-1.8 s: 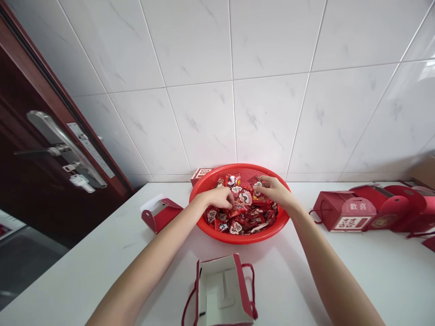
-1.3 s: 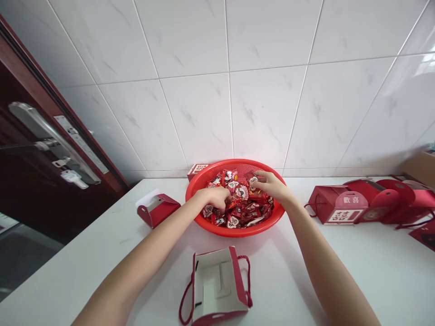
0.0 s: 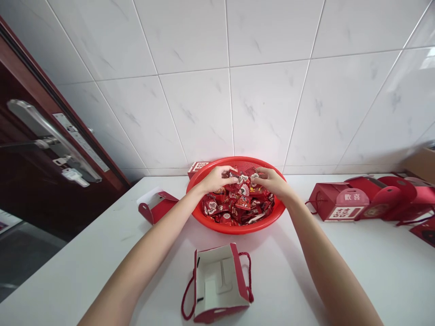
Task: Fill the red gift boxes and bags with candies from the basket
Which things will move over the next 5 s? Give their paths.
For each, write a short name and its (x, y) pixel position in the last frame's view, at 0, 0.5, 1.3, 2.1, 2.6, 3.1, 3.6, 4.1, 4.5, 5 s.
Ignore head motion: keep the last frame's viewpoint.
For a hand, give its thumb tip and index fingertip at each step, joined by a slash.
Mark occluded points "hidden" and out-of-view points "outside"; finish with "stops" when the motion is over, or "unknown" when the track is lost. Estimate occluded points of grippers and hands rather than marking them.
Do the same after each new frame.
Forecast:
handful of red wrapped candies: (255, 178) (255, 177) (257, 171) (257, 169) (258, 168) (254, 171) (249, 171) (260, 164) (264, 162) (270, 159)
left hand: (240, 182)/(239, 176) (240, 180)/(240, 179) (257, 166)/(250, 167) (219, 225)/(229, 224) (232, 185)/(233, 183) (229, 184)/(239, 175) (236, 186)/(242, 169) (222, 202)/(229, 201) (226, 218)/(232, 208) (235, 195)/(239, 187)
right hand: (250, 180)/(249, 175) (251, 177)/(248, 171) (249, 177)/(249, 169) (250, 175)/(251, 168) (251, 174)/(251, 167) (249, 177)/(248, 170) (250, 175)/(249, 169) (260, 167)/(260, 162) (264, 166)/(264, 159) (271, 162)/(270, 156)

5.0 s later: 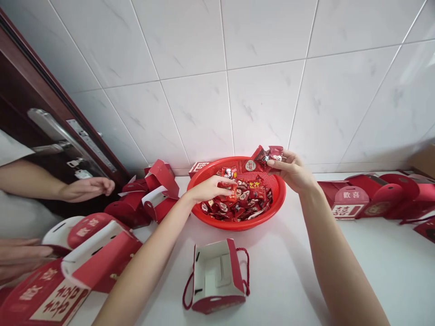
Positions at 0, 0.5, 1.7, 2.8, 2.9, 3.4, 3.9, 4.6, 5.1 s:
red gift box with red cord handles: (217, 275) (217, 275) (217, 275) (217, 275) (217, 275) (225, 299) (232, 275) stops
handful of red wrapped candies: (265, 158) (261, 160) (231, 167) (206, 251) (209, 254) (219, 261) (228, 271) (227, 280) (228, 281)
left hand: (233, 194)/(238, 186) (237, 198)/(236, 187) (229, 181)/(227, 171) (199, 270)/(202, 279) (199, 267)/(201, 278) (188, 304)/(204, 280) (193, 285)/(223, 247) (191, 290)/(226, 247) (190, 288)/(225, 244)
right hand: (266, 161)/(265, 155) (263, 165)/(262, 157) (235, 168)/(238, 160) (210, 255)/(209, 248) (211, 253)/(209, 253) (221, 254)/(222, 251) (238, 262)/(219, 285) (246, 259)/(241, 277) (242, 264)/(236, 266)

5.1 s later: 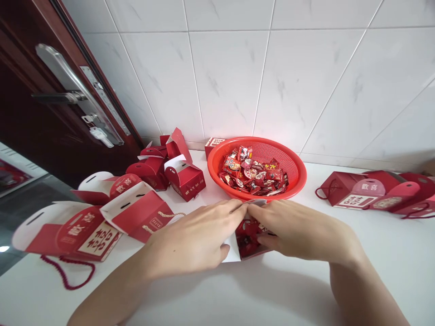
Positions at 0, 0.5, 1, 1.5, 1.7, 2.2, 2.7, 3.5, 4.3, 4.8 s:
red gift box with red cord handles: (252, 238) (255, 236) (258, 252) (260, 247) (262, 245) (265, 244) (263, 245) (264, 250) (297, 250) (340, 239)
left hand: (221, 242)/(250, 212) (220, 239)/(249, 215) (222, 246)/(262, 224) (220, 244)/(257, 217) (221, 242)/(257, 213) (256, 237)/(272, 211) (272, 221)/(268, 214) (267, 243)/(253, 236) (278, 264)/(280, 220) (267, 250)/(272, 221)
right hand: (266, 229)/(261, 230) (263, 217)/(255, 222) (314, 271)/(285, 247) (286, 260)/(290, 265) (284, 245)/(286, 251) (273, 264)/(266, 245) (279, 246)/(279, 250) (277, 242)/(275, 232) (291, 263)/(285, 216) (335, 236)/(343, 204)

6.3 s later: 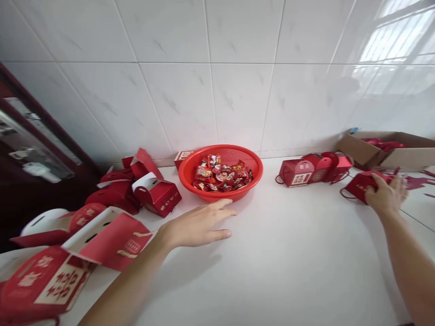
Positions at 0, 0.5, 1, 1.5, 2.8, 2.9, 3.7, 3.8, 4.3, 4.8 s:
red gift box with red cord handles: (338, 194) (364, 187) stops
red gift box with beige rope handles: (110, 239) (110, 239) (118, 241) (224, 233) (237, 235) (237, 236) (230, 237) (230, 234) (225, 231) (225, 231)
left hand: (230, 234)/(235, 215) (214, 211)/(221, 198) (125, 219)/(135, 204) (220, 226)/(244, 214) (235, 270)/(242, 211) (232, 275)/(239, 214) (230, 270)/(237, 225) (233, 271)/(242, 221) (217, 157)/(220, 156) (239, 173)/(236, 167)

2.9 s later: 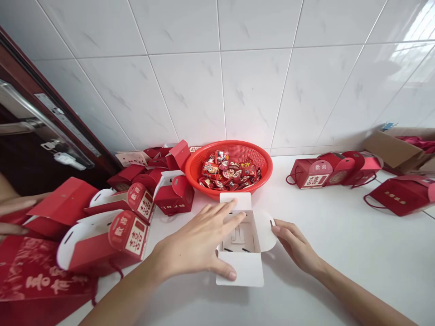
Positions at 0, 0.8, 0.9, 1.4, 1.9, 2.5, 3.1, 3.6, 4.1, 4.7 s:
red gift box with beige rope handles: (240, 237) (234, 237) (233, 235) (228, 232) stops
handful of red and yellow wrapped candies: hidden hidden hidden hidden hidden hidden hidden hidden (237, 161) (273, 169)
left hand: (232, 278)/(244, 215) (230, 273)/(241, 225) (234, 275)/(247, 223) (224, 153)/(228, 151) (247, 170)/(245, 164) (238, 161)/(243, 150) (240, 162)/(243, 164) (240, 155)/(242, 160) (233, 167)/(235, 161) (257, 170)/(267, 164)
right hand: (270, 224)/(271, 241) (263, 222)/(259, 248) (258, 228)/(259, 253) (257, 229)/(260, 254) (255, 232)/(261, 253) (255, 234)/(261, 251) (253, 236)/(259, 250) (253, 237)/(258, 251) (252, 238)/(259, 251) (272, 172)/(265, 176)

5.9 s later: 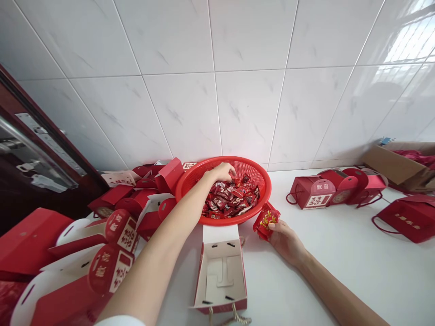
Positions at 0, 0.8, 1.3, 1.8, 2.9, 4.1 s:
handful of red and yellow wrapped candies: (267, 221) (269, 223) (264, 191) (270, 194) (283, 214) (268, 170)
left hand: (230, 183)/(236, 177) (232, 183)/(236, 182) (251, 181)/(260, 177) (243, 177)/(244, 179) (225, 204)/(234, 198) (240, 188)/(243, 170)
right hand: (267, 224)/(263, 225) (270, 223)/(266, 224) (267, 192)/(262, 192) (271, 189)/(271, 193) (280, 209)/(281, 211) (258, 165)/(264, 165)

